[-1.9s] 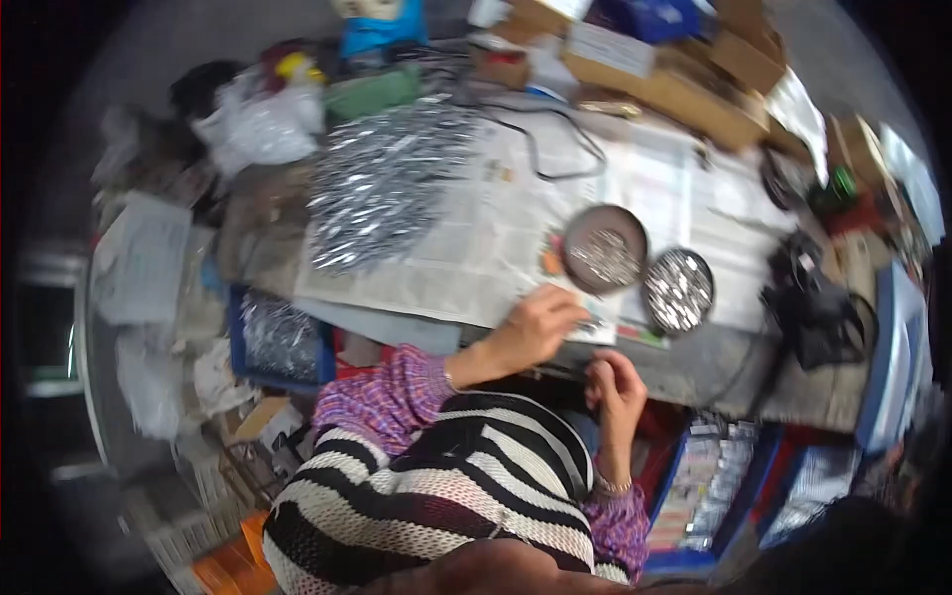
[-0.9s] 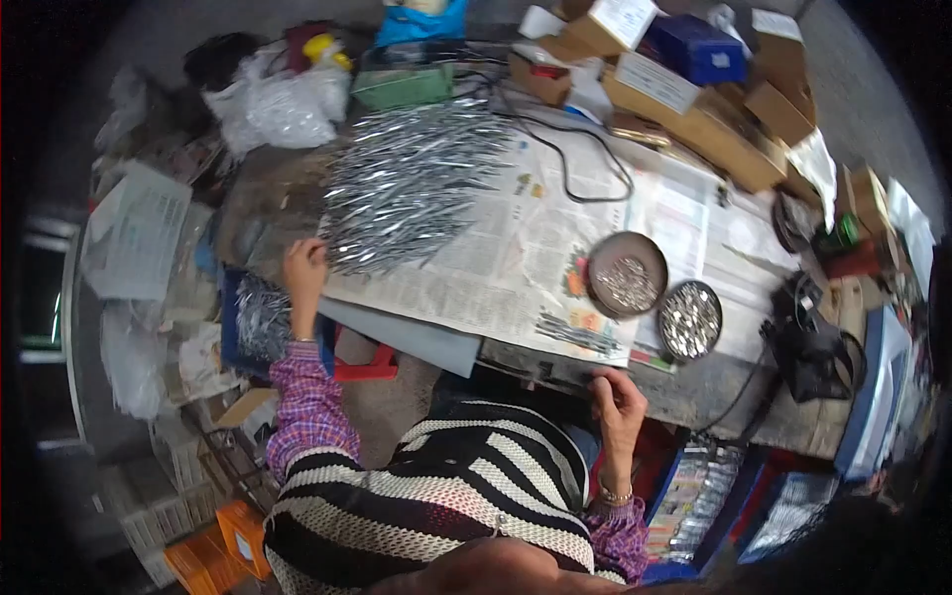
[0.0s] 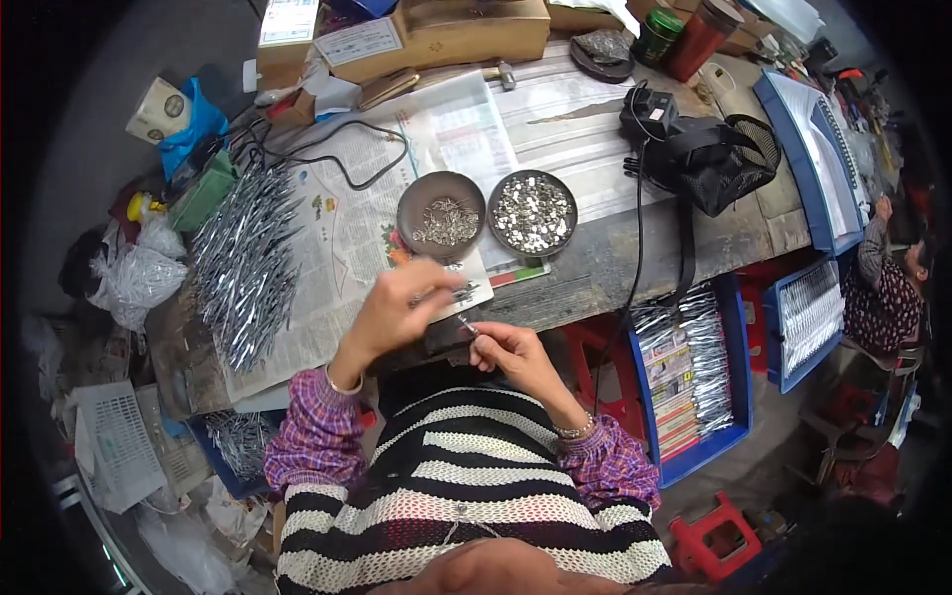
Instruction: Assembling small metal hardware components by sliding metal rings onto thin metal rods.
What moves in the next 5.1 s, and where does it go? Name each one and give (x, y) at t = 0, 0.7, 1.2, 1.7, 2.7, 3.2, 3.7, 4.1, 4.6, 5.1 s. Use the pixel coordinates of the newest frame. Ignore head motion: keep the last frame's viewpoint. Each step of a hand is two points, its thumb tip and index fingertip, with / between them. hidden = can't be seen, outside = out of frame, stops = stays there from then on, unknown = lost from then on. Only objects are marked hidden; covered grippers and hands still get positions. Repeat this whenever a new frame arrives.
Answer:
thin metal rod: (469, 326) (481, 312) (490, 304) (478, 309) (475, 319) (450, 315) (455, 311) (462, 307) (470, 315) (472, 320)
small shiny metal ring clip: hidden hidden hidden hidden hidden hidden (521, 249) (495, 291) (480, 306) (482, 310)
left hand: (447, 296)/(455, 280) (445, 230)/(444, 225) (461, 290)/(464, 287) (465, 305)/(468, 302) (465, 311)/(468, 305) (447, 308)/(450, 311) (454, 310)/(453, 308) (461, 314)/(465, 298) (463, 324)/(469, 307) (467, 327)/(476, 314)
right hand: (477, 341)/(462, 332) (488, 331)/(474, 315) (493, 321)/(483, 301) (484, 330)/(479, 305) (481, 338)/(469, 316) (531, 286)/(527, 267) (532, 265)/(530, 249) (505, 295)/(502, 287) (484, 317)/(491, 304) (484, 315)/(486, 298)

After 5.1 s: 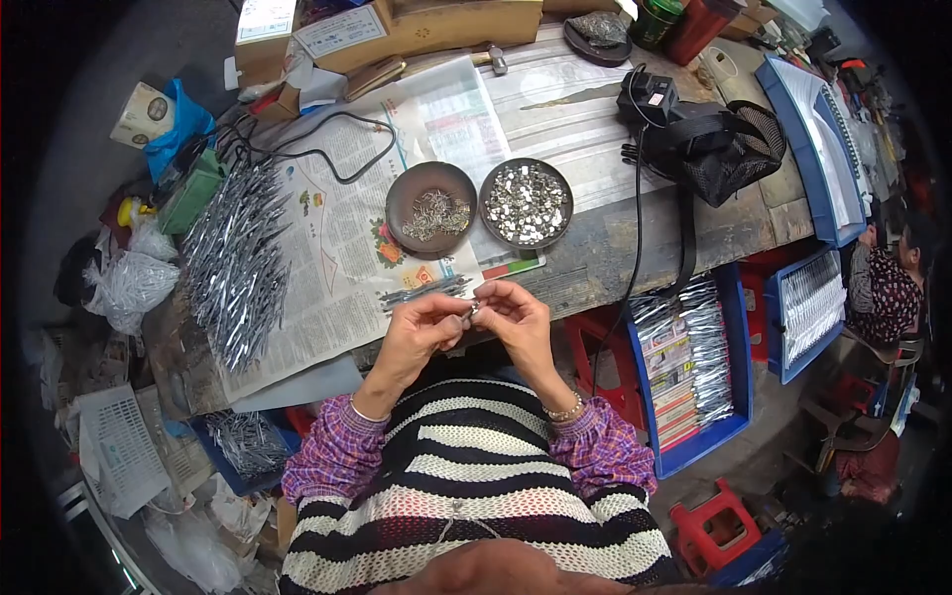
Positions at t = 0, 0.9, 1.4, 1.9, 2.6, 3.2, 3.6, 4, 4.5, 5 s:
thin metal rod: (466, 315) (466, 310) (467, 310) (467, 310) (466, 310) (469, 309) (469, 309) (470, 314) (471, 306) (433, 284)
left hand: (460, 322)/(470, 309) (459, 317)/(467, 301) (459, 318)/(467, 304) (458, 319)/(467, 302) (459, 317)/(468, 303) (462, 318)/(467, 305) (462, 318)/(470, 304) (463, 320)/(471, 307) (460, 313)/(468, 297) (420, 287)/(423, 278)
right hand: (478, 310)/(480, 292) (483, 303)/(474, 311) (479, 309)/(474, 310) (480, 307)/(471, 304) (474, 314)/(472, 306) (488, 302)/(487, 291) (489, 305)/(490, 299) (480, 308)/(475, 322) (488, 309)/(482, 309) (489, 313)/(484, 315)

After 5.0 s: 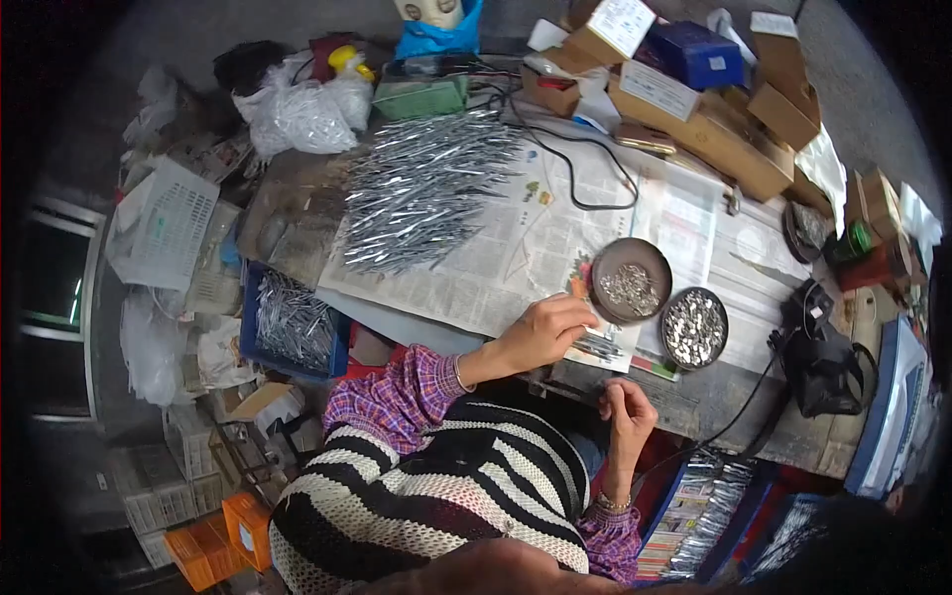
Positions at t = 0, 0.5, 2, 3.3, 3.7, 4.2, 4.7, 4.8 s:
thin metal rod: hidden hidden (552, 307) (603, 410) (601, 419) (597, 423) (602, 423) (603, 415)
left hand: (585, 331)/(593, 326) (344, 234)/(346, 226) (535, 258)/(535, 254) (569, 357)/(587, 365) (603, 272)/(616, 263) (618, 267)/(618, 264) (615, 277)/(618, 279) (615, 298)/(617, 301)
right hand: (614, 386)/(608, 385) (602, 380)/(597, 381) (616, 382)/(617, 367) (602, 425)/(593, 408) (599, 432)/(591, 417) (597, 435)/(588, 421) (600, 434)/(593, 416) (602, 430)/(595, 410)

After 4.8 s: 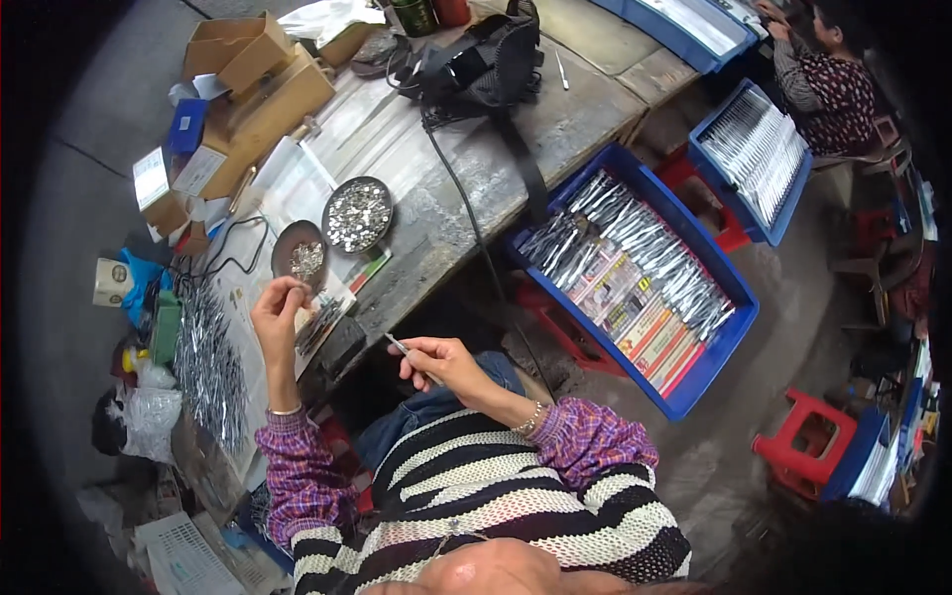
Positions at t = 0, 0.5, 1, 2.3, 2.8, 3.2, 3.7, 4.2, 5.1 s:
thin metal rod: (399, 345) (386, 346) (368, 356) (385, 365) (370, 344) (320, 370) (326, 367) (337, 348) (352, 354)
small shiny metal ring clip: hidden hidden hidden hidden hidden hidden (394, 224) (379, 266) (356, 344)
left hand: (298, 287)/(300, 286) (354, 350)/(353, 349) (354, 358)/(346, 351) (374, 361)/(373, 355) (360, 339)/(361, 335) (312, 366)/(321, 365) (324, 362)/(324, 360) (334, 358)/(332, 337) (350, 365)/(349, 348)
right hand: (409, 354)/(392, 349) (394, 356)/(381, 350) (381, 370)/(372, 354) (396, 375)/(383, 368) (391, 353)/(381, 344) (409, 244)/(399, 231) (407, 230)/(399, 220) (384, 291)/(382, 285) (358, 354)/(361, 341)

